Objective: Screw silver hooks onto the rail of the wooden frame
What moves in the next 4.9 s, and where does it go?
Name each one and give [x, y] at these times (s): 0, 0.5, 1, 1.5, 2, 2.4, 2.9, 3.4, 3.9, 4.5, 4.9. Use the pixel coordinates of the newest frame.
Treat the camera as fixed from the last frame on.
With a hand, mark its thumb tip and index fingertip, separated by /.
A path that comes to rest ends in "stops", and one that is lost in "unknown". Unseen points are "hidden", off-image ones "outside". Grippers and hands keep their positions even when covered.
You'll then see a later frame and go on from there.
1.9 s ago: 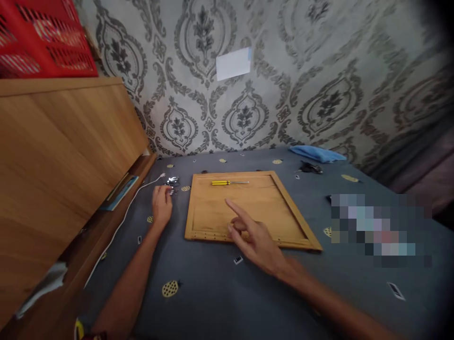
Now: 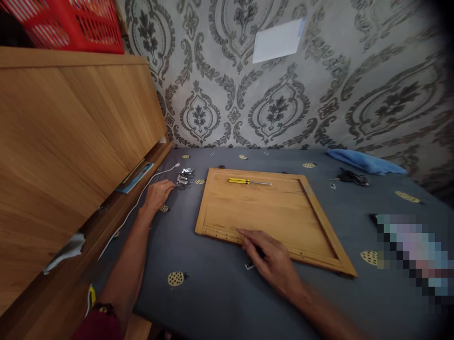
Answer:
silver metal hook: hidden hidden [202, 203] [209, 212] [209, 213] [210, 211] [211, 211] [204, 217] [204, 227] stops
left hand: [175, 186]/[173, 187] [175, 183]/[177, 185] [203, 196]/[203, 198] [208, 202]/[213, 202] [209, 223]/[209, 209] [207, 219]/[208, 210] [208, 218]/[209, 208] [204, 224]/[205, 212] [204, 239]/[203, 223] [204, 244]/[208, 225] [205, 244]/[208, 226]
right hand: [246, 240]/[236, 231] [246, 240]/[235, 232] [246, 240]/[234, 232] [243, 236]/[232, 229] [229, 219]/[222, 214] [216, 235]/[217, 232] [215, 237]/[221, 234] [216, 236]/[220, 231] [216, 235]/[215, 227] [218, 238]/[207, 229] [216, 239]/[206, 230]

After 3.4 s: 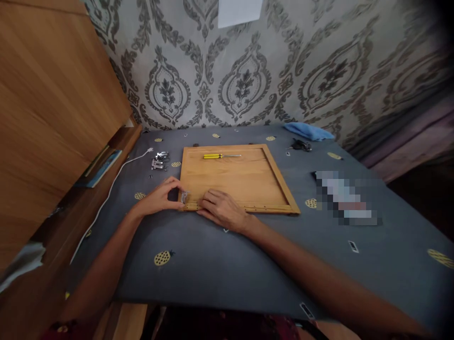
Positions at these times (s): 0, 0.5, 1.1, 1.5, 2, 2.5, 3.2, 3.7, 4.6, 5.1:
silver metal hook: [184, 197] [185, 207] [186, 210] stops
yellow-handled screwdriver: [219, 156] [219, 156] [219, 156] [219, 156] [219, 156] [210, 168] stops
left hand: [184, 204]/[184, 193] [186, 218]/[183, 203] [187, 222]/[189, 204] [187, 222]/[188, 205] [183, 222]/[190, 204] [187, 220]/[187, 207] stops
right hand: [196, 212]/[200, 208] [196, 212]/[195, 205] [199, 214]/[188, 208] [198, 215]/[187, 209] [207, 193]/[201, 190] [216, 170]/[209, 166] [199, 213]/[190, 208] stops

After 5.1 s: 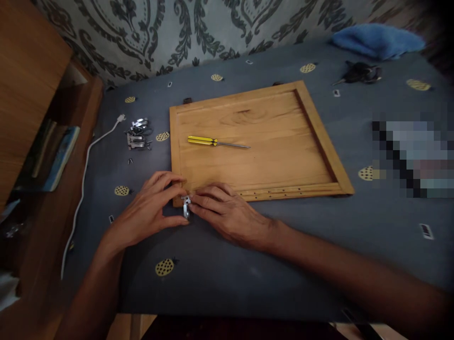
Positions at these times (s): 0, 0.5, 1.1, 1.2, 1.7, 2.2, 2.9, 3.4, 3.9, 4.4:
left hand: [187, 218]/[187, 199] [187, 217]/[187, 199] [186, 216]/[187, 199] [186, 216]/[187, 199] [187, 218]/[186, 199] [187, 217]/[186, 198] [167, 185]/[166, 178] [187, 223]/[186, 198] [187, 218]/[184, 202] [187, 218]/[185, 201]

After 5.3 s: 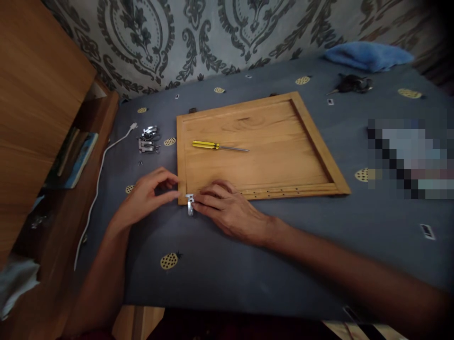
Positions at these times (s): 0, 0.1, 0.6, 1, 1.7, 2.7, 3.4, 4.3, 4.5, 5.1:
small screw: hidden hidden hidden hidden [140, 170] [147, 171] [158, 171] [192, 195] stops
left hand: [182, 193]/[180, 186] [174, 180]/[172, 178] [136, 165]/[139, 159] [137, 167]/[143, 160] [136, 171]/[140, 170] [146, 173]/[146, 170] [155, 173]/[158, 172] [190, 195]/[191, 196] stops

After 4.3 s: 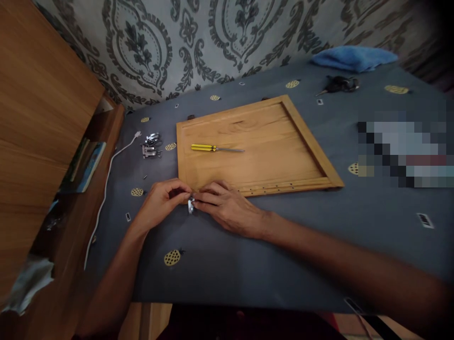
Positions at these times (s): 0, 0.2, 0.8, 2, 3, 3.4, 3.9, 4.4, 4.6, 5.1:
small screw: [192, 194] [192, 194] [192, 196] [186, 209] [176, 203] [189, 192] [191, 196] stops
left hand: [190, 193]/[191, 195] [189, 194]/[191, 195] [190, 193]/[193, 198] [185, 209]/[186, 209] [173, 204]/[179, 205] [187, 191]/[189, 192] [189, 192]/[192, 198] [189, 192]/[193, 198] [189, 194]/[193, 197] [190, 207]/[191, 192]

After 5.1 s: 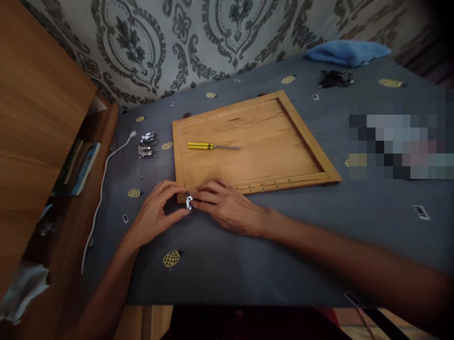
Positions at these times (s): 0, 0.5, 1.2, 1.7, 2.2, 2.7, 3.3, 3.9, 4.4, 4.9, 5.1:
yellow-handled screwdriver: [210, 146] [210, 146] [210, 146] [204, 146] [207, 148] [184, 163] [183, 168] [182, 172] stops
left hand: [188, 206]/[189, 192] [194, 213]/[190, 192] [193, 212]/[191, 193] [192, 212]/[190, 195] [192, 212]/[190, 194] [195, 213]/[189, 197] stops
right hand: [202, 207]/[189, 206] [202, 208]/[190, 206] [203, 209]/[190, 206] [211, 155]/[201, 149] [208, 151]/[202, 149] [179, 165]/[191, 162] [179, 173]/[190, 171] [179, 176]/[191, 174] [177, 176]/[189, 175] stops

